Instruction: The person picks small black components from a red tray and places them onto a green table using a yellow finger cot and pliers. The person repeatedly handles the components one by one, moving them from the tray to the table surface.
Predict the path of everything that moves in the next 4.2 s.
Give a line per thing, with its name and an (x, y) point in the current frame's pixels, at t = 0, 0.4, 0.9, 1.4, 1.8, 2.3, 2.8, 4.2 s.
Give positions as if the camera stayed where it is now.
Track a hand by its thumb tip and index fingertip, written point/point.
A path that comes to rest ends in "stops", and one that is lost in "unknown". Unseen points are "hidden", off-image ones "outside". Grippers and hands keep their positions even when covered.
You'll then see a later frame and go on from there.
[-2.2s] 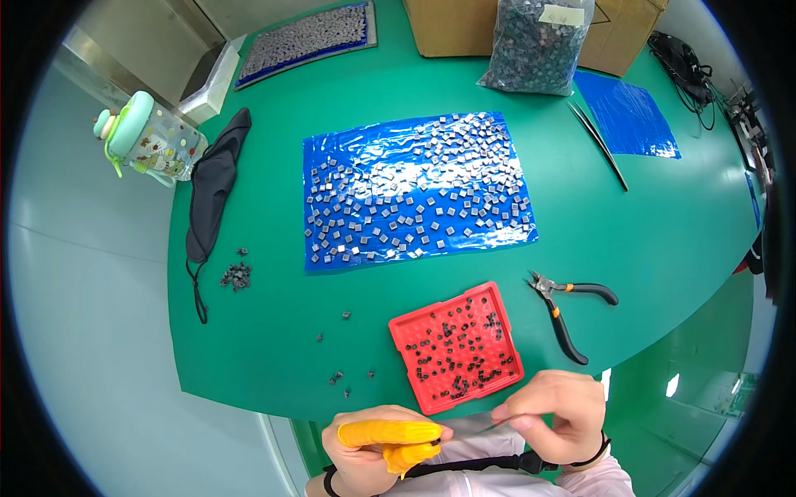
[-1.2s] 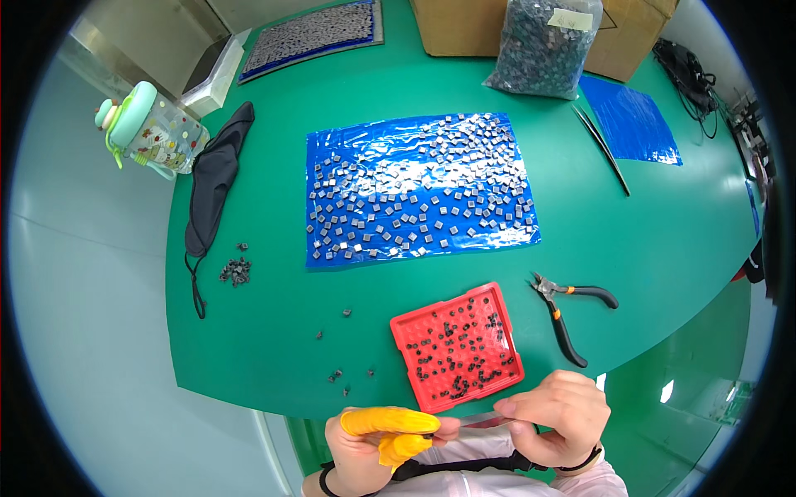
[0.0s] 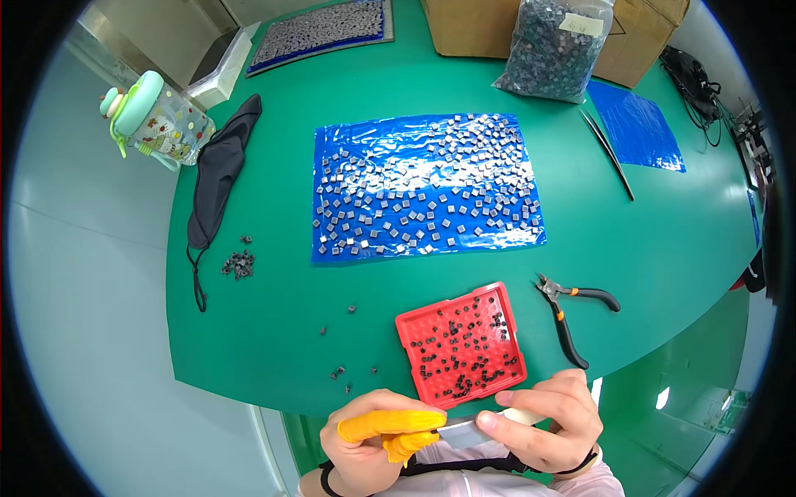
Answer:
flat metal blade with taped grip: (488, 427) (495, 427) (498, 426) (507, 418) (590, 350) (641, 285) stops
left hand: (433, 428)/(429, 413) (429, 426)/(425, 411) (429, 428)/(428, 413) (437, 427)/(436, 411) (395, 417)/(387, 396) (383, 210)/(393, 187) (375, 219)/(390, 200) (300, 358)/(311, 331)
right hand: (486, 422)/(475, 421) (498, 419)/(478, 422) (500, 419)/(482, 424) (516, 408)/(502, 413) (622, 313)/(622, 290) (641, 293)/(653, 265) (640, 296)/(646, 272) (565, 331)/(584, 276)

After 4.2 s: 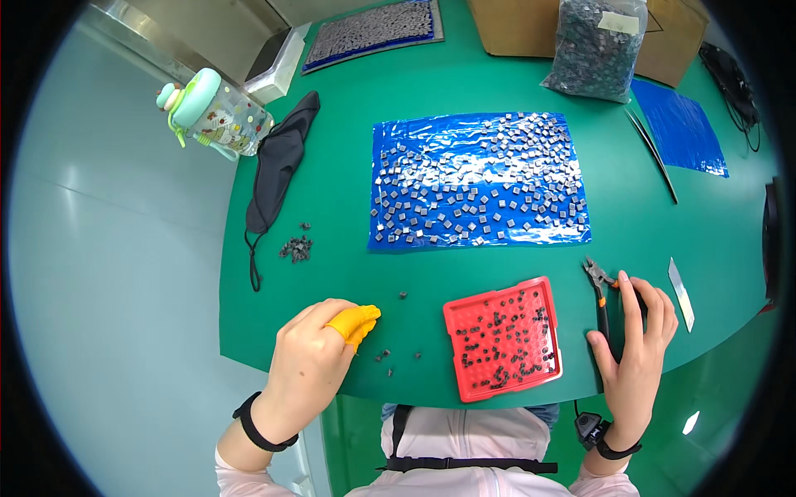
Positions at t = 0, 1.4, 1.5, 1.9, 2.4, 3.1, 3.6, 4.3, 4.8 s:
black and orange cutting pliers: (612, 298) (536, 422) (538, 421) (536, 423) (537, 423) (539, 424) (538, 428) (542, 421) (538, 429)
small black component: (377, 318) hidden hidden (481, 420) (482, 420) (482, 427) (482, 432) (488, 421) (486, 433)
left hand: (349, 339)/(363, 314) (457, 408)/(439, 384) (459, 405)/(443, 388) (483, 421)/(484, 401) (470, 425)/(475, 413) (478, 418)/(489, 394) (479, 433)/(484, 416) (490, 425)/(498, 400) (462, 423)/(480, 406)
right hand: (604, 334)/(626, 279) (517, 434)/(536, 394) (521, 431)/(538, 395) (524, 430)/(536, 402) (519, 432)/(536, 403) (521, 432)/(540, 402) (517, 437)/(536, 407) (523, 430)/(542, 399) (512, 443)/(533, 404)

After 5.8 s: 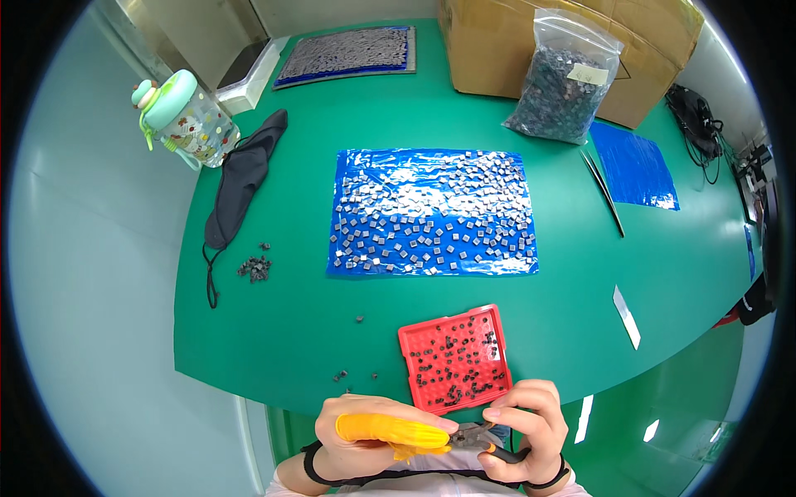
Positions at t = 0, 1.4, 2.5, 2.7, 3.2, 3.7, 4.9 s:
flat metal blade with taped grip: (627, 317) (627, 317) (473, 451) (467, 459) (473, 451) (475, 445) (473, 443)
black and orange cutting pliers: (496, 439) (564, 331) stops
small black component: (449, 444) (412, 433) (411, 453) (416, 453) (425, 451) stops
left hand: (443, 438)/(435, 423) (416, 429)/(406, 418) (408, 443)/(409, 434) (404, 450)/(405, 434) (410, 449)/(410, 436) (416, 445)/(416, 431) (426, 446)/(422, 434)
right hand: (469, 455)/(489, 414) (535, 364)/(572, 321) (475, 444)/(487, 436) (464, 454)/(473, 443) (474, 444)/(477, 437) (474, 439)/(480, 431) (482, 437)/(480, 435)

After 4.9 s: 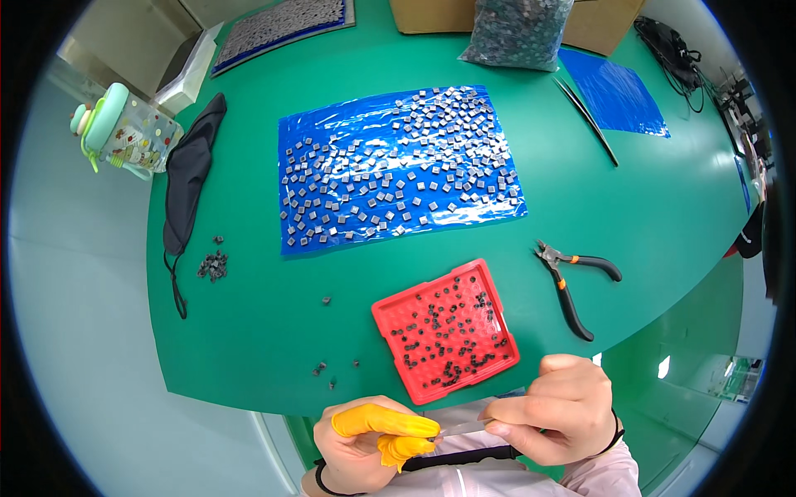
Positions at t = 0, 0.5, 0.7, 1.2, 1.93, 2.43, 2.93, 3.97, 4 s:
flat metal blade with taped grip: (480, 426) (502, 403) (499, 406) (492, 416) (493, 421) (506, 414) (499, 416) (505, 409) (505, 409)
small black component: (432, 439) (435, 439) (425, 433) (435, 432) (435, 437) (435, 438) (440, 428) (450, 423) (451, 422)
left hand: (427, 436)/(421, 422) (429, 432)/(422, 411) (427, 425)/(423, 412) (436, 427)/(434, 411) (432, 421)/(433, 417) (438, 433)/(434, 420) (440, 433)/(434, 413) (440, 423)/(412, 379) (440, 423)/(410, 375)
right hand: (488, 419)/(485, 418) (511, 407)/(507, 402) (506, 406)/(505, 398) (491, 418)/(496, 407) (493, 419)/(495, 413) (508, 416)/(497, 410) (502, 414)/(503, 410) (504, 409)/(504, 403) (504, 409)/(504, 403)

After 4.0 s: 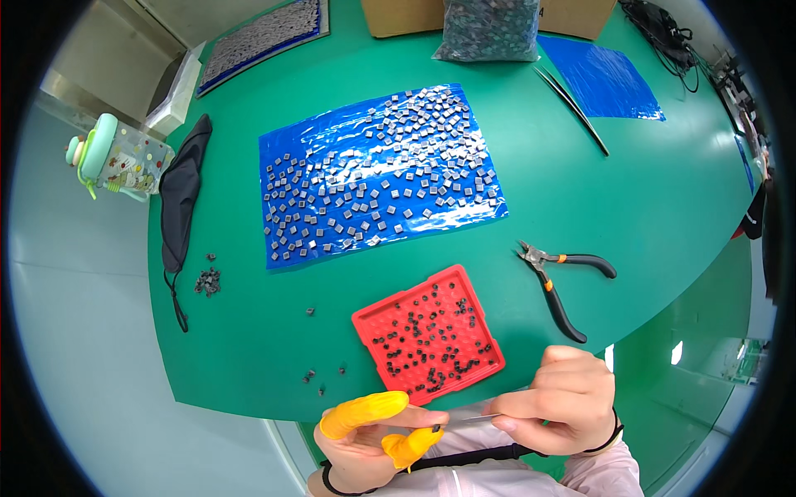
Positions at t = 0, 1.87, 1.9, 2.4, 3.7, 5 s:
flat metal blade with taped grip: (488, 416) (622, 243) (624, 247) stops
black and orange cutting pliers: (560, 275) (560, 275) (560, 275) (560, 275) (571, 270) (484, 423)
small black component: (437, 427) hidden hidden (421, 217) hidden hidden
small black component: (312, 373) hidden hidden hidden hidden (432, 426)
left hand: (426, 428)/(395, 381) (350, 312)/(358, 285) (358, 286)/(366, 259) (384, 246)/(400, 223) (313, 379)/(310, 364) (410, 424)/(389, 389)
right hand: (490, 415)/(489, 409) (623, 261)/(627, 238) (624, 260)/(629, 237) (620, 266)/(624, 246) (579, 306)/(586, 254) (481, 423)/(479, 391)

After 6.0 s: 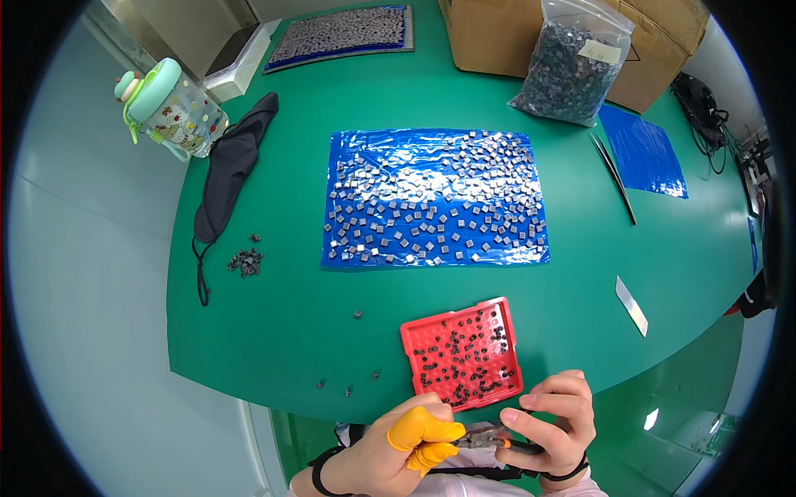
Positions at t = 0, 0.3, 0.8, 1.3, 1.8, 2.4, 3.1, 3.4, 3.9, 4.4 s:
black and orange cutting pliers: (510, 436) (512, 441) (510, 441) (509, 435) (510, 432) (510, 436) (511, 419) (518, 415) (527, 430) (527, 366)
left hand: (455, 447)/(455, 433) (448, 450)/(444, 440) (445, 448)/(448, 440) (455, 440)/(454, 435) (449, 444)/(454, 425) (440, 434)/(453, 428) (447, 403)/(456, 385) (463, 426)/(464, 404) (445, 431)/(450, 417) (440, 432)/(441, 423)
right hand: (494, 437)/(501, 418) (489, 447)/(501, 426) (479, 455)/(501, 427) (487, 439)/(503, 421) (493, 437)/(504, 414) (483, 445)/(501, 421) (500, 423)/(506, 400) (503, 422)/(513, 396) (508, 431)/(525, 406) (535, 384)/(536, 349)

